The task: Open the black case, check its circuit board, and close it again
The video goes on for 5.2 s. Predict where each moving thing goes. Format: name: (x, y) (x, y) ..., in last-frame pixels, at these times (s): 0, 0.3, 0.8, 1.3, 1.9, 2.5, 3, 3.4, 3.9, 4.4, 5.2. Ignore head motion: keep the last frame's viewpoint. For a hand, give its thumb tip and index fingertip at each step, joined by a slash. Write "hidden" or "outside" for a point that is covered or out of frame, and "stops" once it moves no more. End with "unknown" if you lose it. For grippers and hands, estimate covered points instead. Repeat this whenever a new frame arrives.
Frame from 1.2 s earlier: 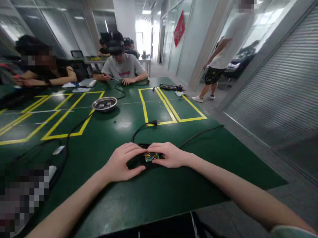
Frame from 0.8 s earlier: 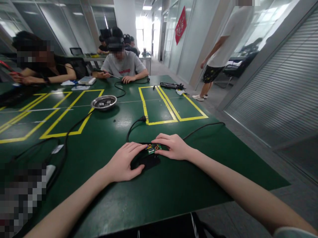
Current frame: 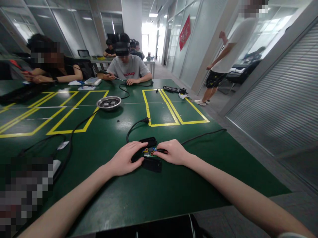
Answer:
green circuit board with attached power cord: (150, 153) (150, 151) (149, 151) (149, 150) (149, 150) (148, 162) (151, 159) (150, 156) (149, 150) (149, 150) hidden
black plastic case lid: (149, 141) (148, 140) (147, 139) (147, 139) (147, 139) (147, 139) (147, 139) (147, 139) (146, 138) (149, 143) (149, 149)
black plastic case base: (152, 165) (151, 163) (150, 163) (150, 163) (150, 163) (150, 163) (152, 161) (151, 158) (149, 153) stops
left hand: (141, 157)/(149, 145) (140, 159)/(149, 145) (140, 159)/(147, 147) (139, 160)/(147, 144) (140, 154)/(145, 144) (136, 163)/(133, 167) (140, 163)/(138, 162) (139, 157)/(137, 161) (142, 159)/(142, 139) (141, 156)/(145, 140) (144, 155)/(144, 150)
right hand: (152, 153)/(157, 153) (152, 151)/(154, 147) (152, 154)/(151, 144) (152, 160)/(151, 146) (158, 149)/(155, 148) (158, 161)/(157, 162) (160, 154)/(163, 159) (157, 152)/(161, 155) (155, 146)/(149, 138) (157, 146)/(153, 140) (151, 159)/(146, 146)

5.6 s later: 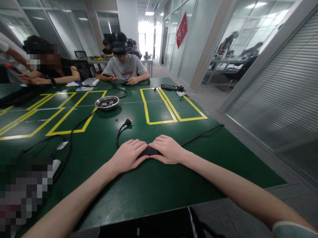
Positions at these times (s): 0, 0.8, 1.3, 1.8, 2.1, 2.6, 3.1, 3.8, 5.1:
green circuit board with attached power cord: hidden hidden hidden hidden hidden hidden (194, 119) (199, 116) (154, 148)
black plastic case lid: (150, 151) (146, 150) (146, 148) (174, 117) (196, 112) (194, 117) (197, 115) (197, 113) (143, 139)
black plastic case base: (150, 154) (146, 154) (146, 152) (173, 120) (195, 114) (193, 119) (194, 122) (192, 119) (154, 166)
left hand: (149, 156)/(148, 149) (148, 154)/(143, 149) (147, 154)/(145, 149) (142, 153)/(147, 143) (142, 154)/(147, 147) (142, 154)/(147, 146) (142, 154)/(147, 146) (143, 154)/(148, 146) (151, 170)/(148, 145)
right hand: (149, 157)/(149, 150) (150, 155)/(149, 149) (152, 152)/(145, 145) (173, 122)/(171, 112) (193, 114)/(196, 107) (190, 119)/(193, 113) (198, 116)/(201, 114) (197, 117)/(197, 113) (163, 147)/(160, 144)

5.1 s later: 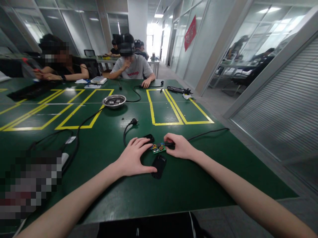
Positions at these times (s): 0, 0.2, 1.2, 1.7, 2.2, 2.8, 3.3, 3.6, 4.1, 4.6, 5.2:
green circuit board with attached power cord: (158, 148) (150, 155) (150, 151) (151, 153) (152, 160) (152, 153) (152, 149) stops
black plastic case base: (158, 167) (154, 168) (152, 164) (152, 164) (152, 164) (152, 156) (152, 152) stops
left hand: (154, 170)/(153, 145) (151, 167)/(154, 152) (150, 160)/(152, 145) (138, 155)/(139, 154) (138, 164)/(133, 166) (140, 153)/(143, 154) (141, 149)/(144, 151) (141, 149)/(144, 152) (140, 155)/(144, 150) (145, 153)/(148, 141) (145, 155)/(150, 137)
right hand: (167, 148)/(165, 145) (164, 155)/(157, 152) (158, 150)/(158, 150) (161, 152)/(159, 152) (161, 162)/(161, 161) (162, 153)/(161, 153) (162, 150)/(160, 150) (162, 149)/(159, 149) (160, 150)/(157, 147) (159, 145)/(155, 143) (161, 145)/(155, 143)

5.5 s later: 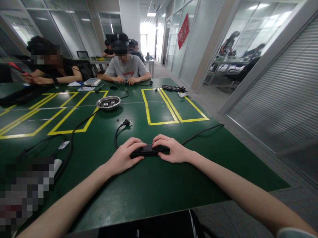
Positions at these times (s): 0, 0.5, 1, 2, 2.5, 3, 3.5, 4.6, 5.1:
black plastic case lid: (149, 149) (148, 149) (148, 148) (148, 149) (150, 150) (145, 152) (147, 152) (181, 114) (192, 115)
black plastic case base: (149, 154) (148, 154) (148, 153) (148, 154) (150, 154) (147, 157) (147, 156) (180, 117) (191, 118)
left hand: (141, 156)/(147, 147) (142, 156)/(145, 147) (143, 156)/(145, 148) (147, 156)/(148, 147) (148, 156)/(148, 147) (149, 155)/(145, 156) (148, 158)/(144, 152) (145, 158)/(150, 148) (145, 158)/(150, 150)
right hand: (158, 154)/(152, 150) (156, 154)/(151, 147) (154, 157)/(150, 148) (151, 151)/(149, 147) (150, 156)/(151, 149) (155, 155)/(147, 151) (152, 157)/(147, 148) (184, 114)/(181, 112) (194, 114)/(194, 115)

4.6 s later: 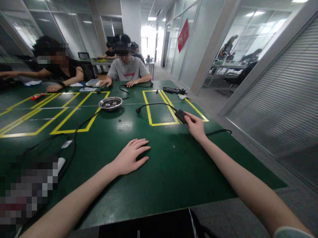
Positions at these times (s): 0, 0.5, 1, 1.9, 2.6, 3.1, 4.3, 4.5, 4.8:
green circuit board with attached power cord: hidden hidden hidden (198, 119) (199, 119) (201, 119) (154, 153) (160, 145) (161, 144)
black plastic case lid: (181, 116) (192, 116) (197, 116) (195, 117) (195, 117) (197, 118) (146, 150) (147, 149) (146, 141)
black plastic case base: (180, 118) (191, 119) (196, 119) (194, 120) (195, 120) (196, 121) (155, 166) (153, 165) (152, 166)
left hand: (147, 158)/(151, 149) (147, 158)/(151, 150) (147, 158)/(151, 150) (147, 158)/(151, 150) (147, 158)/(151, 150) (147, 158)/(151, 149) (149, 166)/(153, 145) (148, 164)/(151, 142) (143, 160)/(149, 142)
right hand: (184, 116)/(182, 113) (194, 116)/(194, 116) (199, 116)/(199, 116) (195, 118)/(200, 116) (193, 117)/(203, 115) (193, 118)/(198, 119) (151, 158)/(147, 151) (158, 149)/(154, 143) (167, 147)/(158, 139)

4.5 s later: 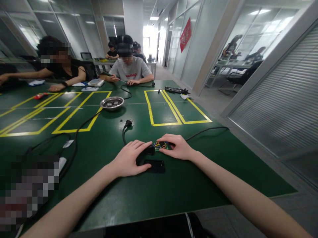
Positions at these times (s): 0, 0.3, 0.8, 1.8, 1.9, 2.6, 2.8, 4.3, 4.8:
green circuit board with attached power cord: (162, 146) (163, 145) (157, 147) (147, 148) (147, 148) (147, 148) (147, 148) (146, 160) (146, 160)
black plastic case lid: (149, 149) (147, 142) (146, 139) stops
black plastic case base: (155, 166) (153, 167) (150, 163) (149, 157) (149, 157) (148, 159) (148, 159) (147, 163) (147, 163)
left hand: (149, 165)/(153, 143) (145, 160)/(151, 142) (142, 160)/(149, 143) (140, 155)/(150, 142) (140, 155)/(150, 141) (141, 157)/(149, 141) (141, 157)/(149, 141) (137, 153)/(129, 160) (141, 152)/(134, 159)
right hand: (159, 150)/(156, 144) (169, 148)/(160, 139) (162, 146)/(167, 147) (154, 148)/(156, 147) (154, 148)/(156, 147) (154, 147)/(155, 146) (154, 147)/(155, 146) (155, 153)/(165, 157) (154, 155)/(162, 160)

